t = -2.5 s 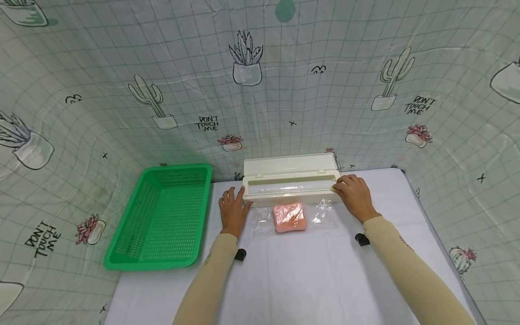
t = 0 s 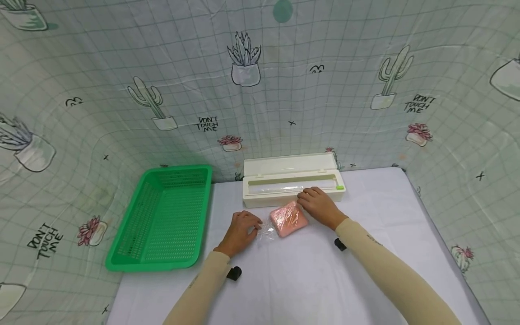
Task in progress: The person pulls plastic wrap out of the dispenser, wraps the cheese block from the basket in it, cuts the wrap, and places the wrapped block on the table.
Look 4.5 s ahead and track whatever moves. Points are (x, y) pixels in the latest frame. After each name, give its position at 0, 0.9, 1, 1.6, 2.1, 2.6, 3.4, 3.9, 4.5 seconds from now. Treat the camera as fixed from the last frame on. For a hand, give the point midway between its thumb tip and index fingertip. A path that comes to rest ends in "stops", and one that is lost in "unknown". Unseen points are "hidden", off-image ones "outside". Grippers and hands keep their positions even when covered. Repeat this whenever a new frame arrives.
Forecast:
left hand: (262, 228) (267, 216) (275, 216) (285, 221) (283, 221) (297, 243) (287, 230) (283, 220) (285, 225)
right hand: (302, 201) (308, 207) (305, 207) (300, 217) (305, 228) (308, 234) (301, 227) (299, 218) (294, 224)

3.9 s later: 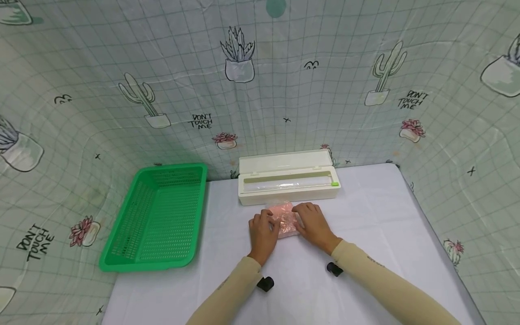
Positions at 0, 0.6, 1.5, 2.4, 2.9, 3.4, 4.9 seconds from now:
left hand: (278, 217) (281, 222) (270, 206) (276, 208) (277, 217) (279, 224) (292, 231)
right hand: (294, 215) (289, 221) (288, 206) (287, 207) (288, 215) (290, 219) (295, 216)

